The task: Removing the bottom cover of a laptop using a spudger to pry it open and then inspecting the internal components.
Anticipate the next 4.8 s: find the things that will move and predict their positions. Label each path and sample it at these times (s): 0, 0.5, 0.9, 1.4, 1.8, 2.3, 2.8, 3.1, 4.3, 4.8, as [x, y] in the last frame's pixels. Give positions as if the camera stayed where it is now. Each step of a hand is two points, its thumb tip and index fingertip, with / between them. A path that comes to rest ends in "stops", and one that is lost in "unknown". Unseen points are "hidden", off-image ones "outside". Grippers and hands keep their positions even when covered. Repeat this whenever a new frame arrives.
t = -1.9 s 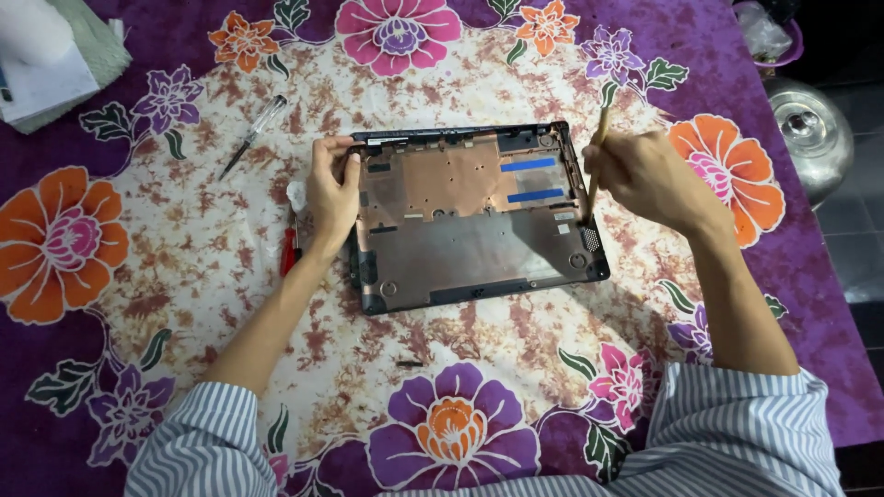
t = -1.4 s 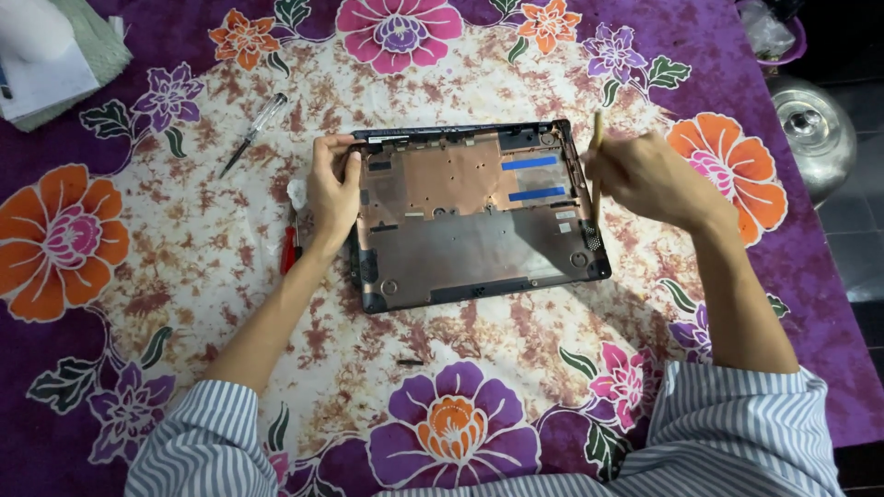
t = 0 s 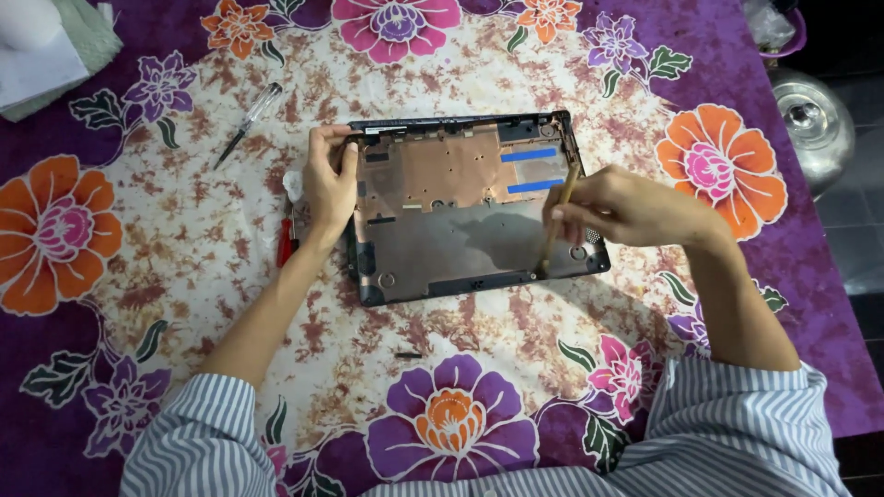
small wooden-handled brush: [559, 217] [587, 197] [605, 192] [607, 164] [580, 173] [580, 163] [570, 166] [582, 168] [504, 251] [511, 241]
left hand: [349, 143]/[344, 130] [351, 144]/[347, 131] [352, 144]/[348, 131] [349, 146]/[345, 131] [350, 146]/[347, 133] [349, 146]/[341, 129] [348, 146]/[344, 143] stops
right hand: [551, 219]/[563, 240] [582, 200]/[598, 211] [598, 202]/[589, 204] [586, 171]/[582, 171] [564, 176]/[569, 180] [570, 172]/[583, 175] [561, 192]/[568, 195] [568, 184]/[575, 187] [493, 272]/[514, 284] [494, 264]/[495, 268]

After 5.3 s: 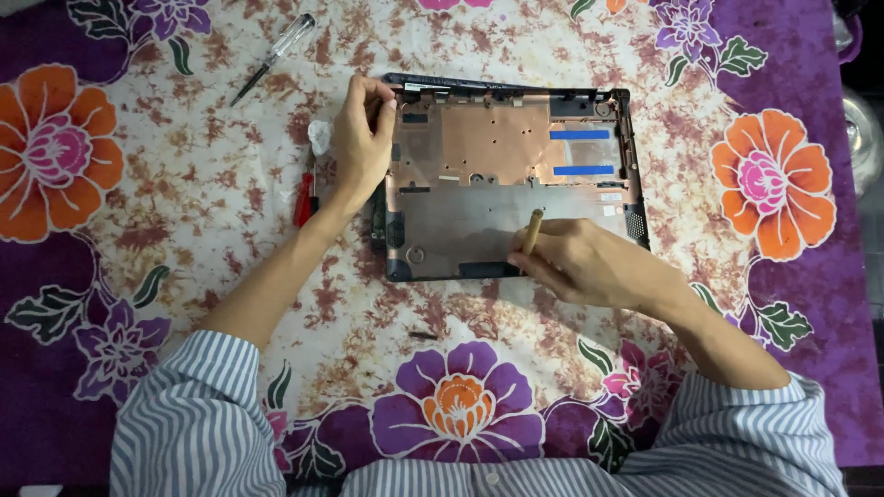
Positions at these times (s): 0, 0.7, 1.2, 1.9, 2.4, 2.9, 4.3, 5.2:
small wooden-handled brush: [529, 242] [526, 236] [509, 240] [494, 232] [485, 238] [469, 240] [427, 242] [426, 241]
right hand: [516, 266]/[521, 269] [512, 261]/[517, 267] [492, 264]/[501, 270] [485, 258]/[514, 271] [463, 268]/[467, 272] [456, 261]/[457, 265] [406, 256]/[399, 261] [405, 265]/[398, 272]

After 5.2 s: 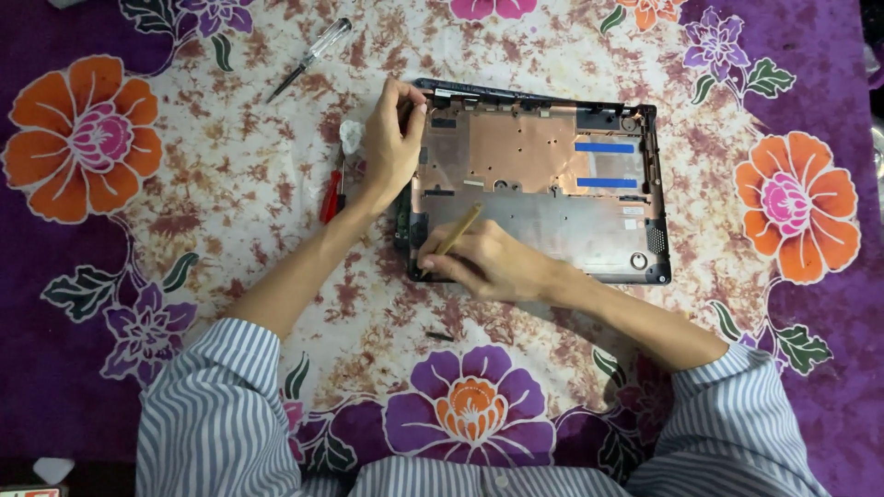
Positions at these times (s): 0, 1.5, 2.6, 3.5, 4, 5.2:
small wooden-handled brush: [449, 240] [447, 215] [459, 205] [510, 193] [605, 176] [599, 222]
right hand: [428, 262]/[420, 269] [426, 243]/[426, 249] [433, 214]/[424, 204] [492, 225]/[487, 231] [573, 191]/[565, 202] [578, 255]/[565, 254]

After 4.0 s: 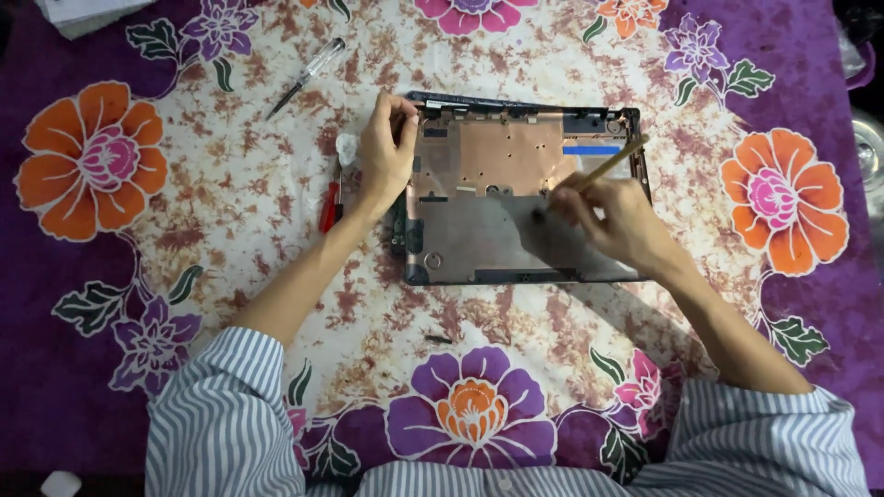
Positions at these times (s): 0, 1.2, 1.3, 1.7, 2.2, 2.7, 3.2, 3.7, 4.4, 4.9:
small wooden-handled brush: [591, 177] [588, 221] [599, 196] [575, 181] [513, 145] [495, 141] [502, 139] [494, 146] [509, 147] [502, 137]
right hand: [561, 192]/[555, 203] [569, 254]/[557, 254] [577, 229]/[573, 236] [543, 204]/[529, 207] [494, 173]/[494, 175] [489, 170]/[496, 182] [487, 167]/[491, 175] [484, 174]/[483, 179] [493, 173]/[490, 177] [489, 168]/[495, 178]

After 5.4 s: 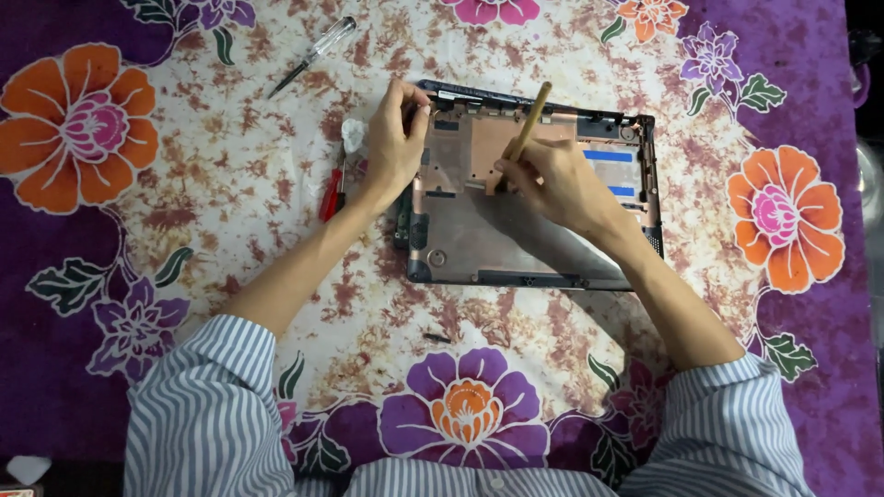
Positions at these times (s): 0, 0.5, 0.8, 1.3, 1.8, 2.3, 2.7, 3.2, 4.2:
small wooden-handled brush: [524, 138] [518, 152] [492, 154] [485, 144] [489, 152] [507, 145] [543, 120] [530, 90] [658, 141]
right hand: [504, 165]/[503, 169] [492, 176]/[483, 176] [463, 176]/[458, 175] [465, 168]/[461, 178] [457, 177]/[452, 181] [476, 177]/[471, 181] [503, 151]/[495, 166] [491, 117]/[490, 127] [613, 169]/[608, 182]

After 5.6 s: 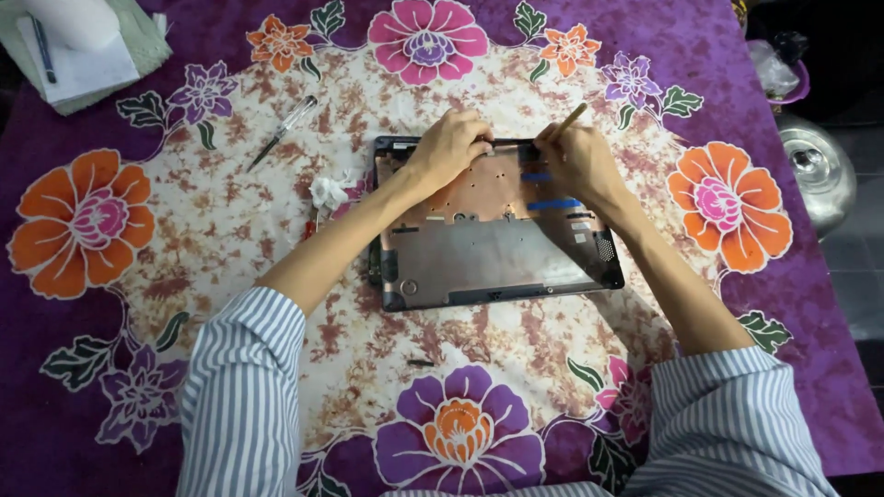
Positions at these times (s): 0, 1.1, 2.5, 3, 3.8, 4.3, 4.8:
laptop bottom cover with copper lining: [497, 221] [487, 94] [460, 187] [499, 176] [503, 280] [509, 274] [505, 287]
small wooden-handled brush: [557, 134] [352, 344] stops
left hand: [490, 149]/[488, 147] [391, 9]/outside [396, 130]/[400, 122] [416, 158]/[412, 150] [470, 343]/[487, 342] [478, 342]/[501, 340] [476, 364]/[492, 363]
right hand: [538, 145]/[538, 144] [359, 315]/[332, 304] [590, 199]/[583, 192] [590, 166]/[583, 146] [525, 134]/[528, 116] [477, 131]/[506, 142] [460, 123]/[505, 147]

